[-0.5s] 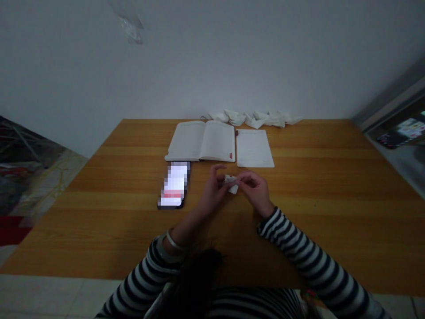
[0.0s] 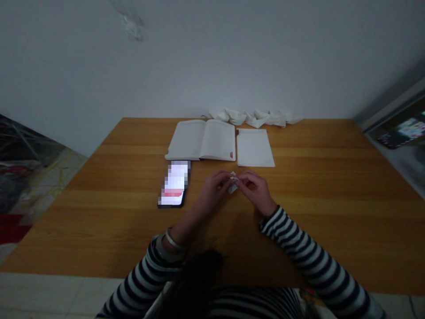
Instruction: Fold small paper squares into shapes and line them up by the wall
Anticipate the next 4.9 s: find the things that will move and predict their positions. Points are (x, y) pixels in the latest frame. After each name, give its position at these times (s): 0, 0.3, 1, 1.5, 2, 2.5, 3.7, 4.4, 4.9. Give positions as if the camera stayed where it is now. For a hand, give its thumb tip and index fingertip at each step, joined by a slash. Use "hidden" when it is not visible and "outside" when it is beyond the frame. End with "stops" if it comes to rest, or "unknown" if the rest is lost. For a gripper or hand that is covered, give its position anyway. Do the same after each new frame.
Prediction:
folded white paper boat: (233, 183) (236, 182) (235, 182) (235, 175) (233, 178) (233, 181) (238, 177) (242, 179) (238, 178)
left hand: (235, 182)/(237, 180) (233, 182)/(237, 180) (229, 177)/(232, 178) (226, 171)/(221, 170) (231, 178)/(229, 175) (230, 177)/(224, 161) (239, 185)/(245, 170) (235, 189)/(242, 174) (226, 187)/(231, 178)
right hand: (236, 182)/(235, 182) (238, 180)/(237, 181) (244, 176)/(243, 179) (249, 171)/(249, 175) (248, 173)/(248, 177) (238, 179)/(242, 168) (238, 178)/(238, 161) (235, 183)/(244, 165) (237, 183)/(239, 176)

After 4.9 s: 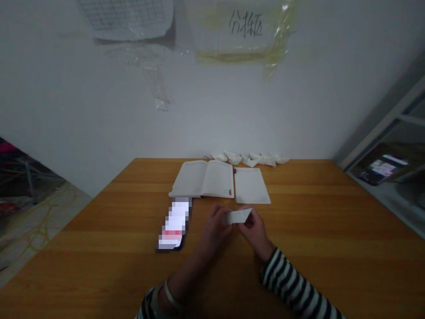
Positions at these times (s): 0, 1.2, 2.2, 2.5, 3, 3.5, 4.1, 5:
folded white paper boat: (238, 216) (233, 215) (222, 154) (216, 155) (218, 157) (220, 157) (215, 156) (220, 157)
left hand: (227, 226)/(231, 216) (224, 220)/(231, 220) (213, 207)/(211, 195) (212, 209)/(214, 197) (211, 210)/(216, 200) (212, 211)/(217, 202) (213, 212)/(219, 204) (215, 214)/(221, 205)
right hand: (237, 222)/(239, 214) (238, 227)/(239, 224) (232, 153)/(230, 156) (224, 153)/(224, 155) (225, 158)/(226, 161) (229, 156)/(229, 159) (219, 156)/(219, 157) (229, 161)/(228, 160)

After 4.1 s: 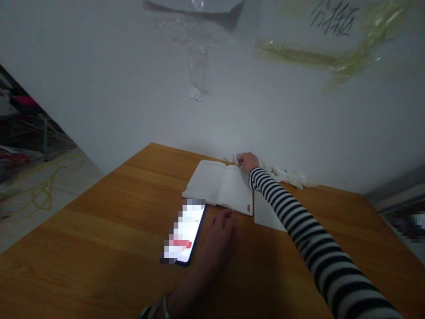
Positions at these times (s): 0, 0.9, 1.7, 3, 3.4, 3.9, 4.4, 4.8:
folded white paper boat: (236, 160) (245, 164) hidden hidden hidden hidden hidden hidden
white notebook paper sheet: (265, 213) (265, 213) (265, 213) (265, 213) (277, 200) (285, 202) (302, 263) (266, 250)
left hand: (231, 228)/(238, 221) (231, 230)/(239, 222) (237, 232)/(243, 227) (245, 235)/(251, 225) (274, 232)/(276, 219) (262, 232)/(267, 220) unknown
right hand: (241, 162)/(240, 162) (255, 172)/(253, 171) (260, 219)/(255, 215) (269, 215)/(263, 206) (268, 212)/(265, 204) (292, 203)/(287, 201) (284, 294)/(276, 279) (306, 257)/(296, 230)

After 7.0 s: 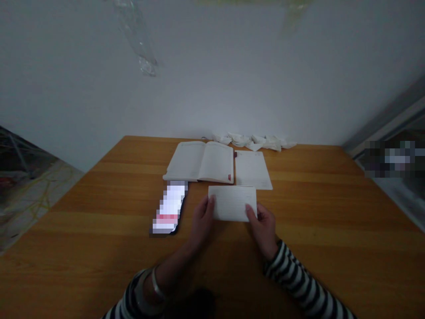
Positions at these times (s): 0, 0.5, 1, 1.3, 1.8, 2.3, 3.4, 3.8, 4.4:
white notebook paper sheet: (232, 203) (232, 203) (231, 205) (231, 205) (232, 206) (230, 206) (231, 206) (226, 223) (211, 212)
left hand: (215, 196)/(219, 202) (215, 196)/(218, 204) (213, 195)/(216, 205) (214, 196)/(216, 206) (214, 196)/(216, 208) (213, 196)/(216, 206) (215, 197)/(217, 206) (224, 206)/(220, 194) (213, 195)/(208, 206)
right hand: (247, 206)/(244, 212) (247, 205)/(246, 214) (246, 206)/(244, 212) (247, 206)/(254, 194) (243, 208)/(245, 196) (238, 212)/(242, 196) (242, 208)/(241, 198) (236, 216)/(234, 201) (253, 198)/(244, 200)

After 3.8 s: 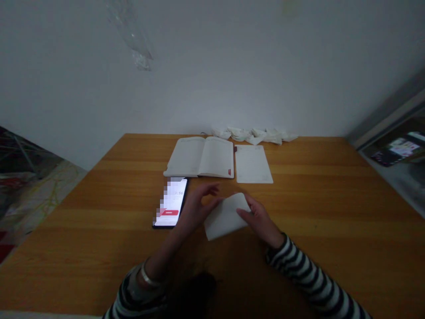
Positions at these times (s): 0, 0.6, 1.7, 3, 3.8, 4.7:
white notebook paper sheet: (226, 216) (211, 206) (231, 202) (239, 198) (232, 248) (221, 227)
left hand: (223, 199)/(220, 188) (213, 189)/(208, 200) (222, 194)/(223, 203) (225, 197)/(223, 203) (229, 219)/(224, 227) (218, 203)/(217, 211)
right hand: (236, 209)/(234, 195) (253, 191)/(244, 193) (235, 206)/(236, 221) (253, 195)/(248, 209) (235, 223)/(245, 237) (243, 208)/(245, 222)

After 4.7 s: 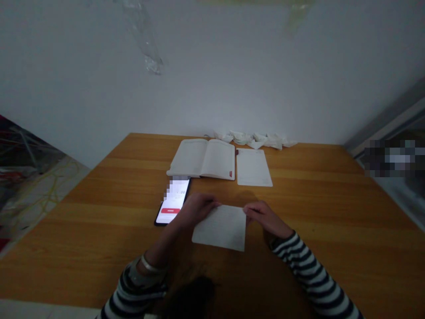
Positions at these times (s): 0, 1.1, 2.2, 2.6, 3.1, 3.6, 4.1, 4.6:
white notebook paper sheet: (221, 227) (231, 219) (242, 200) (237, 211) (233, 197) (232, 193) (234, 200) (236, 202)
left hand: (219, 203)/(218, 211) (223, 195)/(223, 207) (224, 205)/(223, 181) (227, 218)/(238, 206) (225, 208)/(230, 197) (220, 191)/(221, 194) (225, 196)/(218, 203) (225, 195)/(229, 191)
right hand: (243, 209)/(245, 223) (235, 209)/(230, 202) (247, 195)/(239, 190) (242, 206)/(235, 202) (246, 206)/(244, 203) (235, 207)/(235, 206) (240, 201)/(238, 208) (242, 201)/(241, 208)

